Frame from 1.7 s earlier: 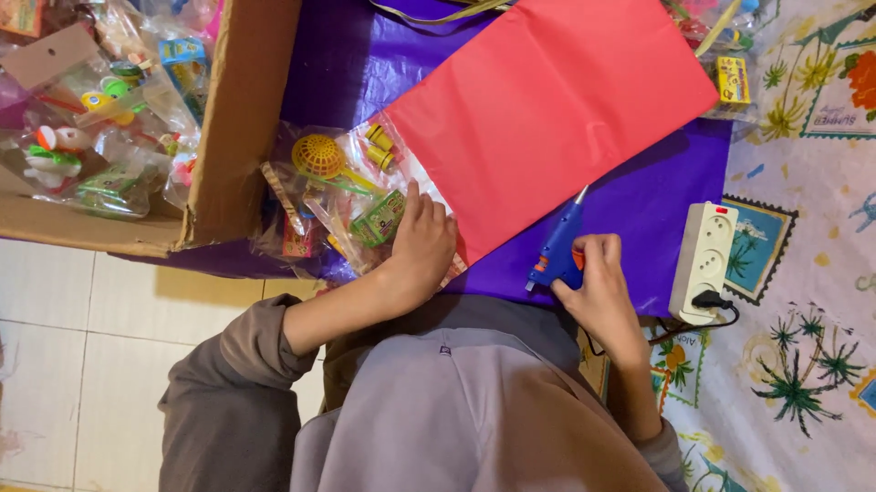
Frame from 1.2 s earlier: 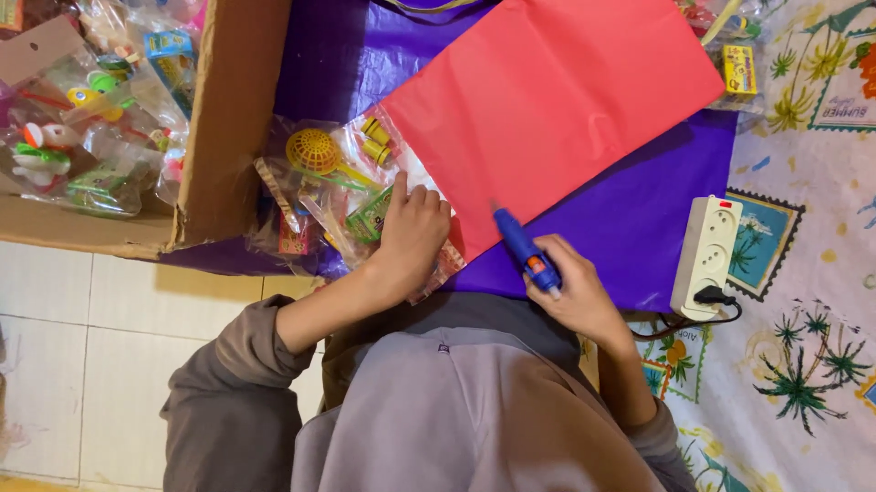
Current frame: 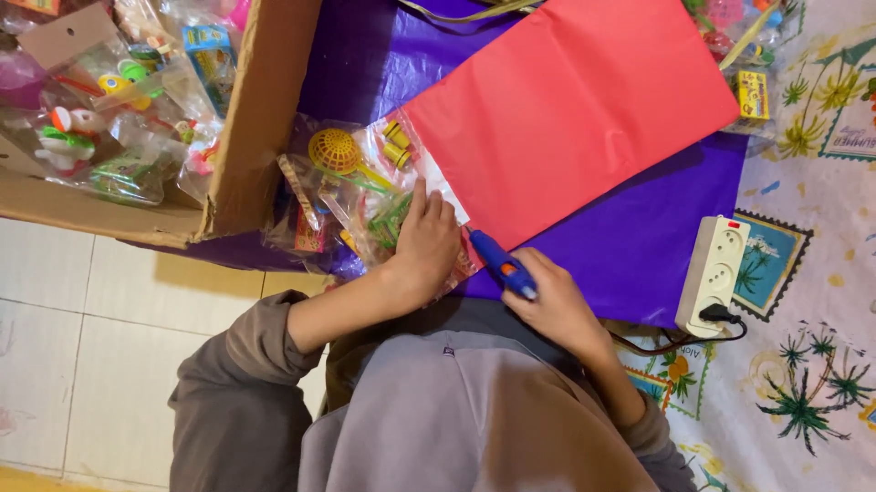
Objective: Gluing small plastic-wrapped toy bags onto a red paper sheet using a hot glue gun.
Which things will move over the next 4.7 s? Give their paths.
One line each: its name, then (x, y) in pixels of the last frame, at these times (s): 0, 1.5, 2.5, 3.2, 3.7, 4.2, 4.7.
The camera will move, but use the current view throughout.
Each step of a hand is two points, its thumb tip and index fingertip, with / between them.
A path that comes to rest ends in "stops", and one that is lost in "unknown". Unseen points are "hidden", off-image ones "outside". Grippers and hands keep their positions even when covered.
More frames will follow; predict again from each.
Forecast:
blue hot glue gun: (502, 265) (609, 246) stops
bag with green toy box: (389, 220) (390, 209) (395, 208) (389, 201) (392, 201) (385, 201) hidden
left hand: (448, 234)/(446, 220) (452, 215)/(449, 199) (456, 229)/(449, 210) (450, 213)/(445, 194) (456, 213)/(446, 194) (451, 207)/(444, 194) (439, 203)/(434, 185)
right hand: (505, 298)/(505, 264) (469, 244)/(466, 218) (475, 230)/(466, 210) (469, 227)/(472, 224) (475, 244)/(468, 220) (467, 236)/(461, 211) (473, 251)/(457, 225)

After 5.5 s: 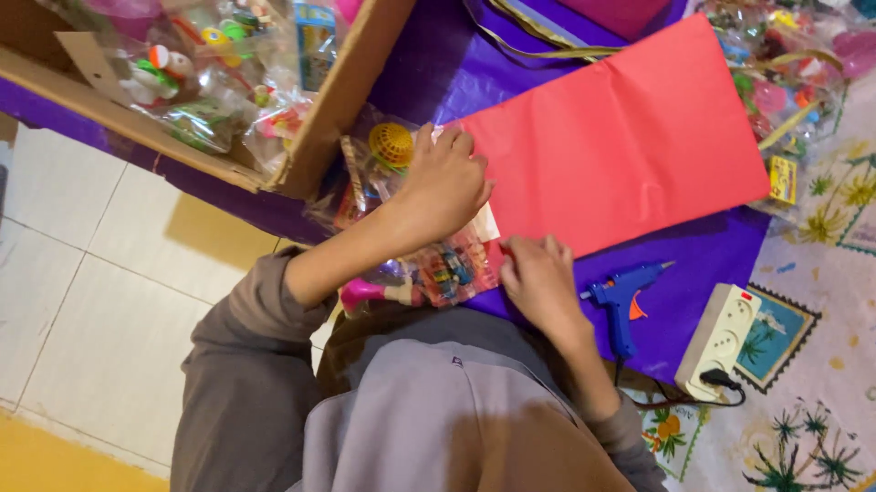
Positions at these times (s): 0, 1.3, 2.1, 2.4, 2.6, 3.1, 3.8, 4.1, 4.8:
bag with yellow and green toy fish: (223, 37) (223, 37) (223, 37) (223, 37) (223, 37) (223, 37) (203, 28) outside (446, 141)
left hand: (492, 185)/(475, 169) (134, 125)/(196, 144) (150, 139)/(200, 156) (139, 134)/(195, 149) (145, 136)/(198, 150) (145, 139)/(200, 150) (139, 133)/(199, 139) (137, 108)/(201, 118) (438, 187)/(429, 135)
right hand: (509, 262)/(503, 246) (273, 64)/(267, 61) (268, 48)/(274, 34) (222, 99)/(210, 77) (261, 124)/(256, 109) (234, 103)/(145, 64) (224, 44)/(182, 38) (250, 1)/outside (474, 173)/(438, 148)

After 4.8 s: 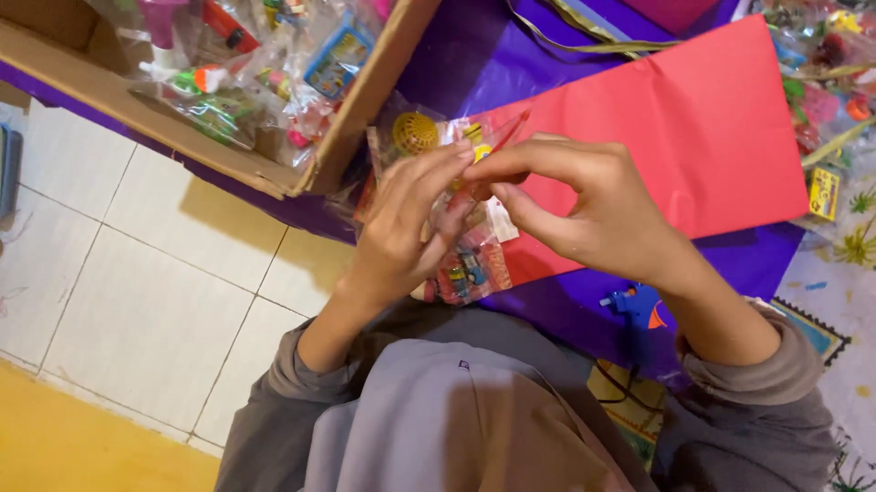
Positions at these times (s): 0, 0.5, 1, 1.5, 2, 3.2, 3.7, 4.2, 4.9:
blue hot glue gun: (637, 303) (637, 303) (637, 303) (637, 303) (638, 309) (548, 264) stops
bag with yellow and green toy fish: (479, 157) (531, 239) (529, 289) (553, 333) (574, 330) (497, 348) (491, 347) stops
left hand: (469, 204)/(466, 156) (496, 234)/(497, 192) (531, 243)/(532, 186) (559, 295)/(555, 279) (564, 273)/(568, 252) (524, 290)/(512, 245) (515, 290)/(506, 250) stops
right hand: (511, 198)/(477, 173) (555, 240)/(547, 236) (553, 286)/(551, 290) (662, 334)/(718, 317) (663, 356)/(696, 337) (564, 287)/(581, 291) (559, 280)/(574, 285) (554, 276)/(572, 281) (555, 276)/(579, 288)

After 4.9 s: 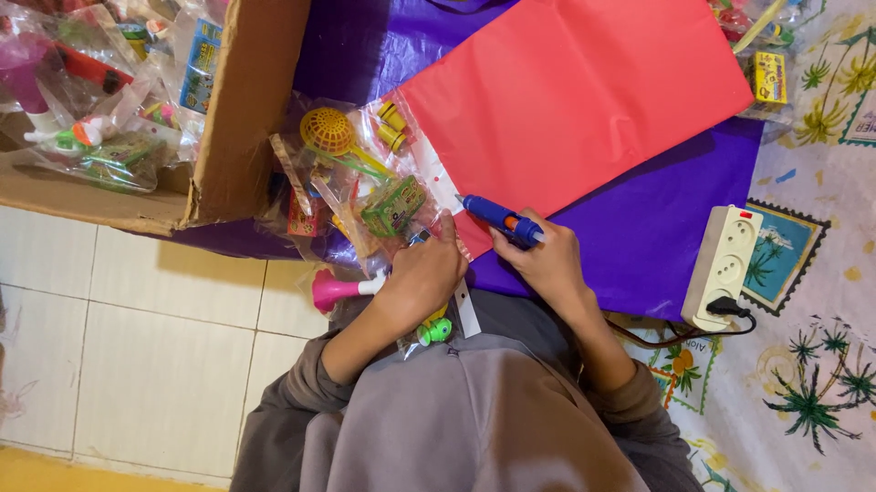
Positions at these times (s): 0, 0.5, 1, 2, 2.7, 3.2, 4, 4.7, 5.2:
blue hot glue gun: (502, 221) (505, 224) (498, 227) (512, 200) (493, 196) (503, 191) (507, 189) stops
bag with yellow and green toy fish: (438, 321) (439, 321) (438, 320) (465, 233) (416, 248) (412, 243) (408, 243) (406, 242) (401, 244)
left hand: (456, 256)/(440, 217) (458, 257)/(440, 217) (458, 258)/(441, 217) (464, 219)/(455, 193) (466, 239)/(461, 205) (466, 236)/(455, 209) (464, 235)/(452, 214) stops
right hand: (490, 232)/(518, 238) (495, 236)/(522, 240) (497, 246)/(526, 240) (481, 232)/(497, 211) (475, 226)/(487, 211) (494, 211)/(501, 203) (496, 211)/(505, 200) (497, 217)/(502, 208) (498, 218)/(503, 209)

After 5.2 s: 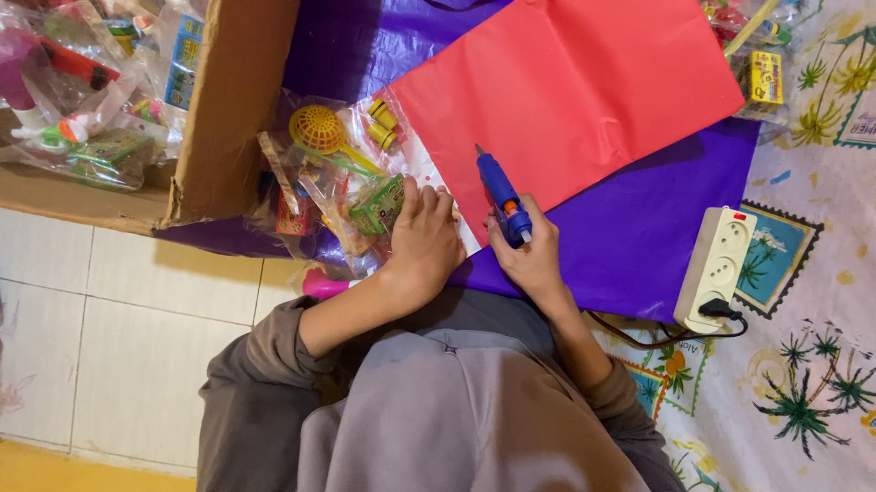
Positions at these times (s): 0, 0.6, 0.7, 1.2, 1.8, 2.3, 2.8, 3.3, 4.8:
blue hot glue gun: (502, 197) (502, 199) (502, 199) (519, 202) (548, 251) (528, 220) (527, 218) (532, 220) (504, 248)
left hand: (455, 234)/(440, 211) (458, 233)/(443, 215) (457, 233)/(445, 216) (467, 260)/(448, 207) (452, 239)/(446, 228) (454, 249)/(448, 228) (451, 246)/(446, 229) (451, 250)/(445, 230) (487, 212)/(447, 217)
right hand: (490, 220)/(495, 211) (490, 221)/(495, 210) (490, 221)/(496, 212) (497, 225)/(498, 218) (530, 265)/(531, 260) (511, 240)/(506, 227) (508, 237)/(505, 232) (507, 239)/(507, 229) (496, 262)/(508, 261)

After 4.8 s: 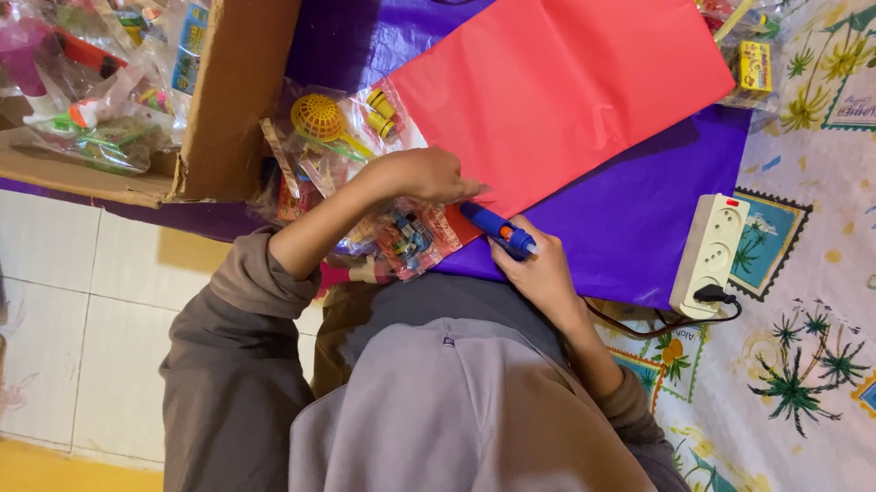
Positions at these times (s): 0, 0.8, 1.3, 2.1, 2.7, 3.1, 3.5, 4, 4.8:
blue hot glue gun: (498, 231) (497, 233) (551, 252) (552, 250) (555, 245) (563, 245) (523, 255) (503, 250) (510, 252)
bag with yellow and green toy fish: hidden hidden (449, 224) (404, 228) (421, 227) (411, 230) hidden hidden hidden
left hand: (480, 194)/(442, 201) (478, 199)/(439, 205) (468, 229)/(445, 209) (463, 223)/(458, 205) (465, 233)/(459, 219) (467, 220)/(466, 216) (464, 213)/(459, 207) (467, 203)/(465, 198) (469, 215)/(462, 208)
right hand: (490, 245)/(502, 244) (491, 250)/(514, 253) (541, 268)/(552, 256) (541, 266)/(545, 258) (540, 262)/(548, 262) (542, 259)/(549, 262) (511, 270)/(523, 269) (496, 264)/(510, 257) (499, 271)/(515, 269)

